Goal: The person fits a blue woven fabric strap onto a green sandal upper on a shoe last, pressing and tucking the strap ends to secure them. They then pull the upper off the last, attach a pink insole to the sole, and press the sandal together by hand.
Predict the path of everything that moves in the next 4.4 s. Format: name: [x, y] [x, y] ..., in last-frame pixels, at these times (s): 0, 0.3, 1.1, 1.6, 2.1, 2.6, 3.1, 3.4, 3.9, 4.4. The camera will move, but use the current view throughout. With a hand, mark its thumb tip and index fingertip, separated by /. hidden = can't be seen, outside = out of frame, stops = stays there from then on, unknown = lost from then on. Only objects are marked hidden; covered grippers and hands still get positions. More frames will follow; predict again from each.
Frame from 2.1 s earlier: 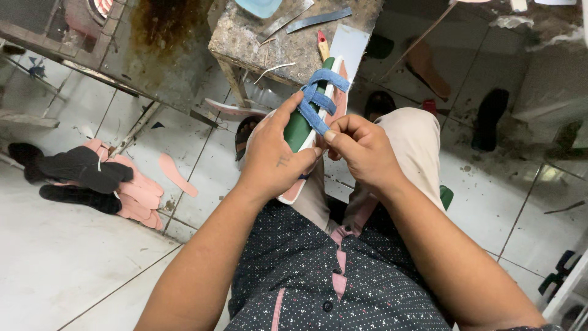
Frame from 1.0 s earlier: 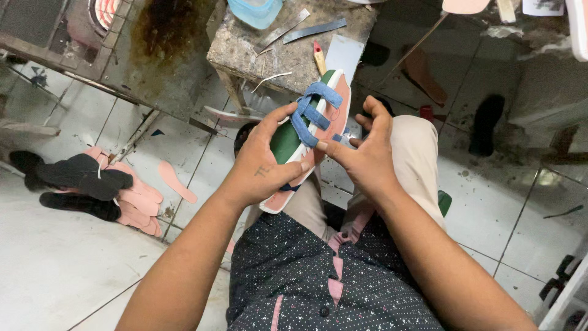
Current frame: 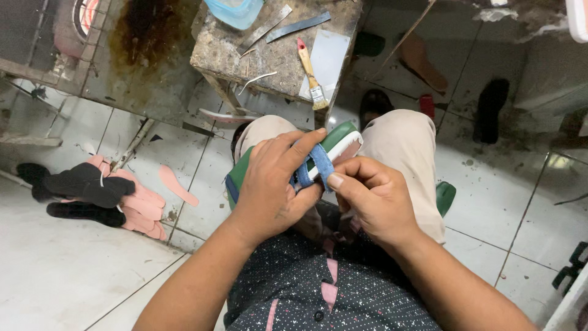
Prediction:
blue-strapped sandal on green shoe last: [296, 164] [295, 164] [295, 163] [301, 153] [305, 155] [312, 168] [323, 178] [320, 189] [321, 182] [321, 152]
left hand: [315, 185]/[321, 130] [315, 186]/[315, 131] [317, 185]/[305, 131] [315, 174]/[293, 117] [268, 174]/[258, 136] [283, 206]/[269, 169] [310, 229]/[276, 187] [313, 227]/[279, 196] [311, 223]/[285, 191] [301, 188]/[301, 150]
right hand: [337, 179]/[332, 180] [339, 178]/[332, 178] [335, 170]/[333, 175] [333, 172]/[338, 180] [356, 175]/[357, 139] [342, 200]/[357, 163] [326, 201]/[332, 192] [318, 219]/[327, 197] [327, 210]/[339, 219] [329, 177]/[323, 184]

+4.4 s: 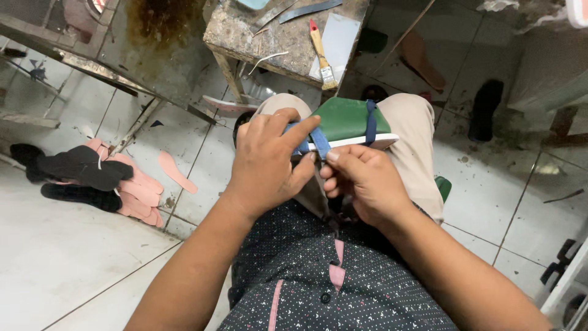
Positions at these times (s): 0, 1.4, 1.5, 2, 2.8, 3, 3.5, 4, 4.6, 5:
blue-strapped sandal on green shoe last: [331, 127] [331, 124] [331, 123] [330, 124] [331, 124] [331, 124] [329, 123] [324, 134] [319, 135] [317, 134]
left hand: [311, 160]/[313, 122] [309, 143]/[310, 114] [307, 143]/[309, 114] [308, 145]/[309, 115] [309, 145]/[310, 116] [309, 146]/[309, 116] [322, 137]/[302, 113] [301, 168]/[285, 132] [278, 132]/[280, 129] [281, 148]/[270, 135]
right hand: [337, 153]/[330, 161] [322, 147]/[318, 152] [319, 148]/[314, 154] [323, 147]/[318, 151] [328, 146]/[324, 152] [327, 145]/[323, 155] [326, 142]/[329, 162] [325, 182]/[310, 118] [319, 165]/[307, 120] [318, 170]/[314, 110]

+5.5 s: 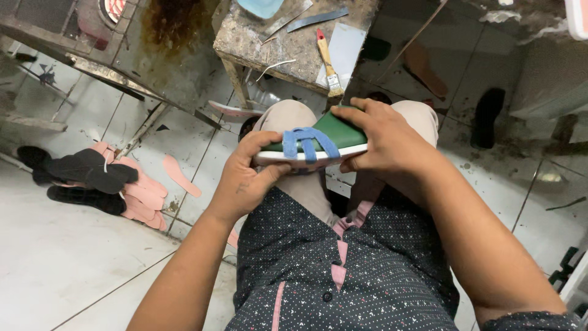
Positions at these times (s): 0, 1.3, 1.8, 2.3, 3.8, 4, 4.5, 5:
blue-strapped sandal on green shoe last: [322, 144] [338, 159] [352, 160] [360, 161] [356, 156] stops
left hand: [288, 168]/[281, 136] [327, 169]/[328, 136] [331, 180]/[339, 153] [342, 183]/[345, 150] [332, 169]/[333, 139] [328, 172]/[332, 143] [345, 171]/[327, 146] [336, 177]/[322, 143]
right hand: [344, 171]/[333, 108] [352, 152]/[358, 134] [382, 177]/[372, 180] [396, 166]/[388, 177] [362, 178]/[357, 186] [358, 180]/[352, 189] [350, 181]/[349, 193] [359, 176]/[384, 151]

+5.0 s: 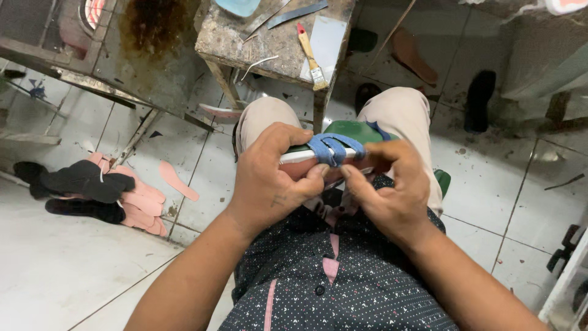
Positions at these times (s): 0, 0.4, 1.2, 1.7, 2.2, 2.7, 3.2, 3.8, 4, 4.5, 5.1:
blue-strapped sandal on green shoe last: [338, 149] [328, 134] [326, 133] [305, 164] [330, 191] [318, 187] [305, 144] [312, 144] [313, 142] [315, 117] [322, 122]
left hand: [322, 170]/[305, 136] [283, 110]/[273, 86] [262, 109]/[311, 99] [257, 129]/[305, 122] [292, 152]/[339, 155] [271, 147]/[333, 152] [239, 129]/[281, 112] [258, 132]/[253, 132] [288, 144]/[280, 112] [304, 161]/[292, 133] [312, 164]/[305, 142]
right hand: [345, 167]/[369, 140] [358, 162]/[361, 113] [344, 203]/[361, 141] [331, 243]/[332, 173] [359, 145]/[361, 110] [367, 148]/[350, 129] [348, 182]/[342, 148] [354, 124]/[351, 119] [328, 151]/[334, 114] [314, 175]/[314, 143] [324, 156]/[320, 165]

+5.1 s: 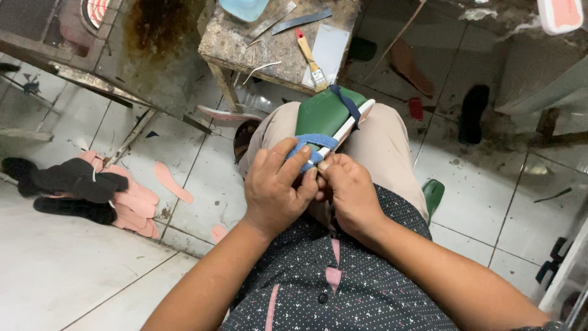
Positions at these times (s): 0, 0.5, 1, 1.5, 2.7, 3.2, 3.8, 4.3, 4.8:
left hand: [313, 169]/[307, 148] [309, 177]/[308, 154] [309, 177]/[306, 160] [311, 176]/[306, 162] [311, 180]/[304, 165] [306, 177]/[297, 162] [302, 171]/[292, 156] [302, 168]/[288, 148] [306, 163]/[291, 149]
right hand: [324, 162]/[320, 171] [325, 173]/[333, 167] [332, 175]/[341, 178] [334, 172]/[345, 174] [337, 174]/[350, 172] [330, 175]/[347, 172] [321, 171]/[335, 166] [317, 165]/[330, 164] [320, 164]/[330, 159]

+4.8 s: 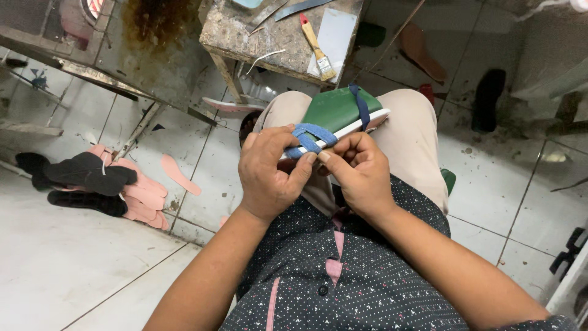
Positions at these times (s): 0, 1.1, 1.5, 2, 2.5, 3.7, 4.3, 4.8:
blue-strapped sandal on green shoe last: [329, 124] [329, 124] [328, 123] [318, 127] [311, 129] [325, 128] [327, 125] [326, 162]
left hand: [312, 155]/[296, 142] [312, 157]/[292, 136] [318, 147]/[291, 133] [286, 134]/[269, 112] [265, 117]/[255, 104] [296, 117]/[279, 102] [297, 145]/[272, 98] [334, 171]/[309, 107]
right hand: [326, 156]/[336, 150] [324, 154]/[321, 161] [323, 155]/[320, 161] [356, 119]/[365, 91] [356, 128]/[359, 110] [320, 145]/[333, 110] [333, 116]/[338, 118] [349, 143]/[344, 121]

